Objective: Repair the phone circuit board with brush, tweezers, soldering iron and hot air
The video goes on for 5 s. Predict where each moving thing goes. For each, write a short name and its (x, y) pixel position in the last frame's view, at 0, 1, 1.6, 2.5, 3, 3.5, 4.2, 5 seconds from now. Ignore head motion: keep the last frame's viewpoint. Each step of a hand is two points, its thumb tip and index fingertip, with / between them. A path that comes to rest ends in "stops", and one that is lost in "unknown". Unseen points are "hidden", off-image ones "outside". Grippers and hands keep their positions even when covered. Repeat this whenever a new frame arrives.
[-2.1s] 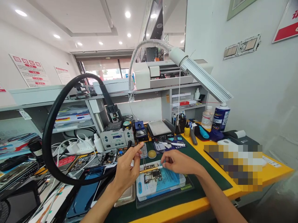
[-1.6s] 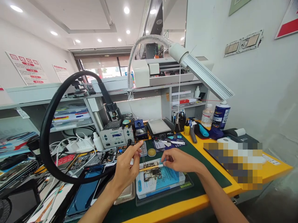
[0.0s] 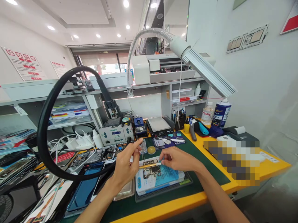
right hand: (163, 161)/(162, 163) (164, 160)/(163, 162) (164, 160)/(163, 161) (165, 160)/(163, 161) (165, 160)/(163, 161) (163, 161)/(162, 163) (164, 167)/(161, 164) (165, 168)/(162, 165)

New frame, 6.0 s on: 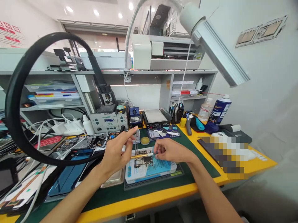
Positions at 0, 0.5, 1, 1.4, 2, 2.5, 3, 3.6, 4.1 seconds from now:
right hand: (158, 158)/(157, 154) (154, 155)/(157, 157) (154, 153)/(155, 156) (155, 154)/(156, 155) (154, 154)/(157, 157) (154, 152)/(158, 155) (155, 155)/(157, 155) stops

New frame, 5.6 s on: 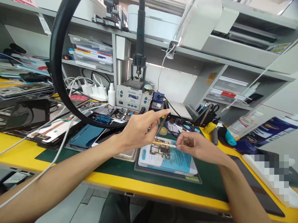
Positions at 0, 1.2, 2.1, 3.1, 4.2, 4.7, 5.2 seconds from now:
thin yellow-handled brush: (165, 144) (182, 141) (180, 136) (169, 147) (165, 144) stops
right hand: (176, 147)/(179, 149) (201, 134)/(202, 135) (192, 119)/(185, 126) (168, 149)/(172, 158) (172, 145)/(175, 152) (172, 144)/(179, 152) (174, 146)/(177, 150)

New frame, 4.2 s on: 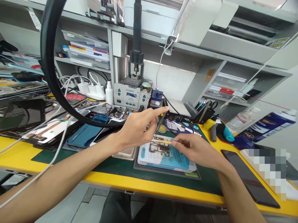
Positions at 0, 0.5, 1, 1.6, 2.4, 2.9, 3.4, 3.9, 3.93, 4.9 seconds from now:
thin yellow-handled brush: (164, 142) (165, 142) (166, 141) (166, 142) (167, 141) (168, 140) (175, 137) stops
right hand: (171, 143)/(174, 149) (171, 141)/(178, 149) (173, 144)/(176, 147) (174, 144)/(178, 149) (176, 145)/(180, 147) (177, 140)/(181, 146) (183, 135)/(185, 138) (183, 133)/(184, 135) stops

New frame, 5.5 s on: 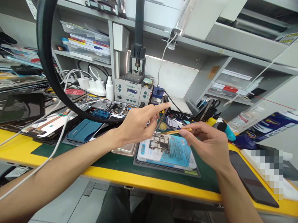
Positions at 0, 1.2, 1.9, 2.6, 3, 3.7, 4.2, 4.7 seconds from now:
thin yellow-handled brush: (175, 132) (176, 135) (175, 135) (174, 136) (167, 141) (165, 144) (167, 145) (173, 145)
right hand: (181, 131)/(181, 132) (183, 133)/(185, 139) (182, 133)/(182, 138) (176, 135)/(175, 137) (169, 142)/(169, 142) (170, 145)/(170, 142) (174, 151)/(178, 155) (181, 152)/(187, 155)

